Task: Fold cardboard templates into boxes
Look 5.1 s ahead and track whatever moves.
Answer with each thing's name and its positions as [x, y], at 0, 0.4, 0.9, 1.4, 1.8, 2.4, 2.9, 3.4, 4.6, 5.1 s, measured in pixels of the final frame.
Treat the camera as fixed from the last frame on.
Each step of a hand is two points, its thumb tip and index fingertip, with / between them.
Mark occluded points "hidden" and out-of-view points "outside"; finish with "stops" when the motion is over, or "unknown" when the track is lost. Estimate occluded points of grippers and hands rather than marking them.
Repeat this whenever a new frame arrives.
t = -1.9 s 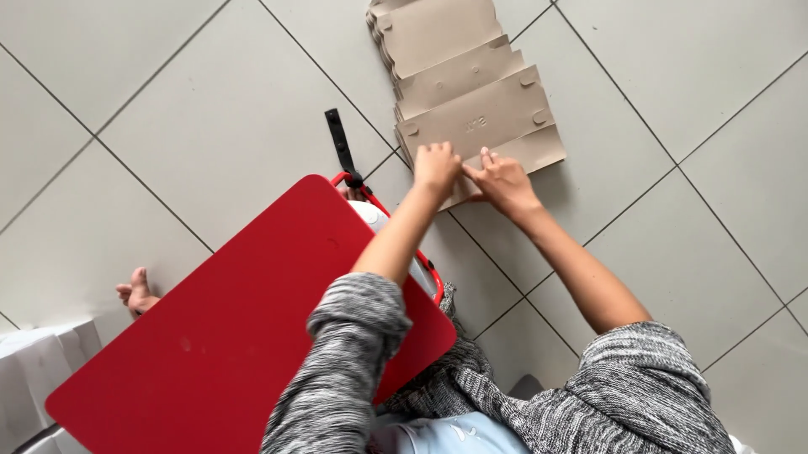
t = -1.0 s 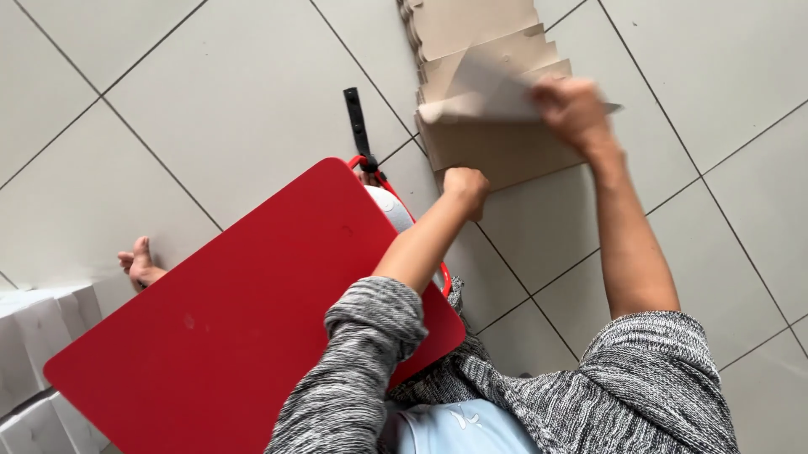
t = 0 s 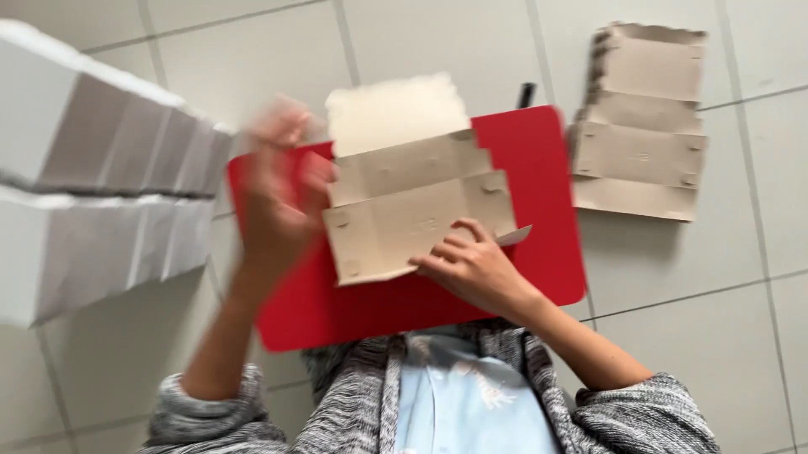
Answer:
brown and white cardboard box template: [414, 179] [407, 173] [413, 216] [408, 226] [406, 213] [404, 218] [409, 216] [405, 197] [353, 179] [345, 184]
left hand: [310, 158]/[307, 123] [411, 246]/[409, 206] [372, 335]/[389, 281] [355, 246]/[353, 232] [380, 202]/[376, 164] [371, 198]/[387, 158] [408, 204]/[409, 169] [349, 152]/[353, 144] [407, 203]/[400, 192] [405, 210]/[403, 198]
right hand: [428, 271]/[413, 260] [418, 243]/[431, 205] [484, 318]/[463, 277] [484, 213]/[479, 208] [440, 197]/[434, 161] [418, 194]/[399, 159] [409, 196]/[412, 163] [462, 156]/[463, 144] [417, 211]/[425, 216] [415, 203]/[419, 209]

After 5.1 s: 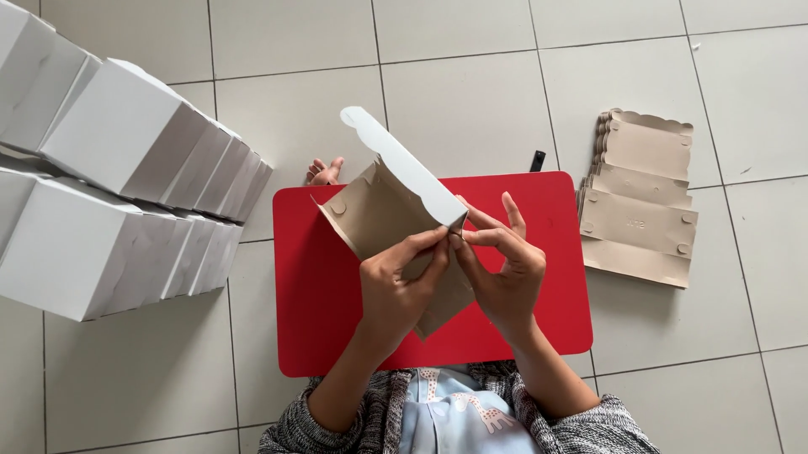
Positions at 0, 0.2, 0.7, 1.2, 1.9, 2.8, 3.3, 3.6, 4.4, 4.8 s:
brown and white cardboard box template: [398, 217] [393, 207] [406, 218] [437, 234] [417, 209] [415, 207] [429, 215] [410, 232] [407, 201] [414, 204]
left hand: [447, 244]/[447, 233] [439, 241]/[441, 229] [435, 247]/[434, 241] [381, 299]/[386, 295] [446, 263]/[437, 232] [439, 278]/[439, 207] [443, 294]/[449, 236] [409, 271]/[455, 259] [438, 271]/[440, 231] [440, 272]/[451, 245]
right hand: [455, 239]/[459, 245] [454, 244]/[452, 248] [488, 234]/[496, 204] [515, 166]/[509, 155] [460, 233]/[469, 235] [461, 223]/[459, 226] [465, 258]/[460, 251] [475, 272]/[465, 265] [482, 227]/[488, 214] [535, 180]/[539, 162]

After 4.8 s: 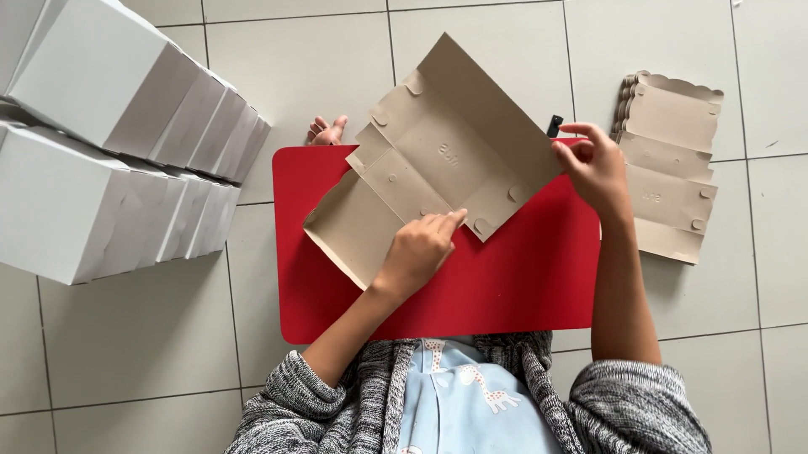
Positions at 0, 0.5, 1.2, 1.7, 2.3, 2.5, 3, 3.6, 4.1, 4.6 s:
brown and white cardboard box template: [423, 170] [415, 171] [394, 197] [434, 185] [431, 180] [431, 179] [420, 185] [418, 182] [385, 187] [386, 180]
left hand: [447, 243]/[460, 215] [434, 236]/[457, 211] [453, 251]/[457, 240] [455, 219]/[458, 228] [470, 230]/[481, 229] [466, 232]/[480, 228] [489, 248]/[479, 215] [470, 246]/[466, 217] [442, 219]/[447, 209] [441, 217]/[447, 215]
right hand: [554, 148]/[560, 128] [542, 139]/[537, 112] [447, 250]/[448, 218] [516, 235]/[527, 230] [496, 228]/[503, 240] [495, 225]/[501, 240] [475, 226]/[483, 223] [486, 214]/[503, 211] [465, 226]/[468, 222] [461, 222]/[465, 222]

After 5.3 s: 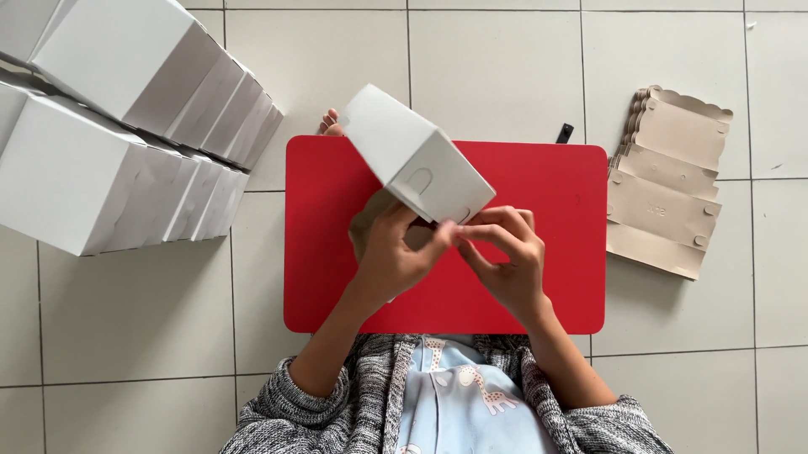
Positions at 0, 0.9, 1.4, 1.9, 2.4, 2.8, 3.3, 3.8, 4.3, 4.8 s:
brown and white cardboard box template: [410, 170] [455, 177] [455, 174] [468, 174] [443, 188] [441, 199] [436, 199] [434, 202] [438, 204] [432, 195]
left hand: [455, 225]/[449, 211] [509, 256]/[511, 235] [474, 191]/[475, 191] [436, 151]/[444, 161] [439, 177]/[444, 166] [453, 189]/[462, 183] [457, 188]/[467, 197] [450, 201]/[467, 189] [467, 255]/[455, 198] [460, 234]/[456, 209]
right hand: [454, 236]/[459, 231] [531, 211]/[525, 142] [498, 189]/[508, 152] [529, 170]/[511, 202] [445, 262]/[472, 164] [463, 183]/[471, 186] [463, 187]/[463, 186] [461, 193]/[457, 181] [451, 210]/[443, 196] [451, 209]/[454, 171]

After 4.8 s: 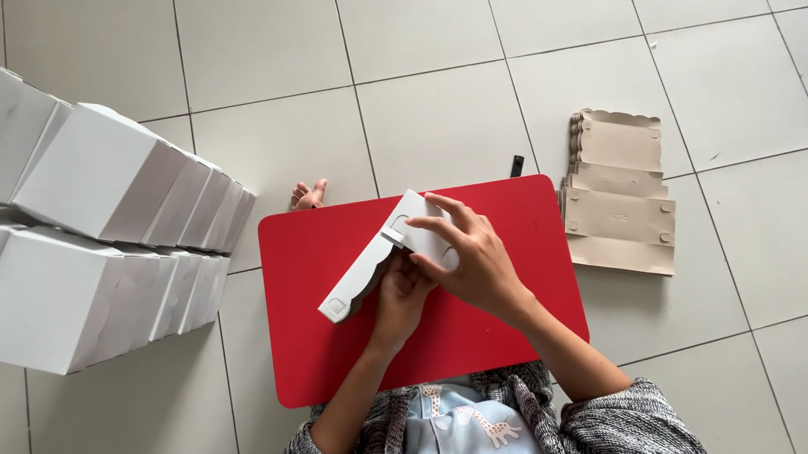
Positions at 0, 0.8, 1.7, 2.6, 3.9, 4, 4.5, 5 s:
brown and white cardboard box template: [398, 246] [401, 249] [387, 236] [414, 218] [428, 258] [427, 259] [403, 220] [145, 227]
left hand: [434, 276]/[425, 253] [431, 261]/[426, 240] [402, 253]/[414, 242] [395, 321]/[404, 284] [414, 267]/[392, 200] [419, 269]/[394, 200] [424, 266]/[390, 206] [163, 336]/[83, 317]
right hand: [415, 257]/[410, 222] [449, 261]/[452, 259] [431, 265]/[432, 259] [480, 216]/[489, 188] [438, 302]/[453, 208] [435, 297]/[453, 202] [450, 220]/[446, 198] [252, 204]/[241, 185]

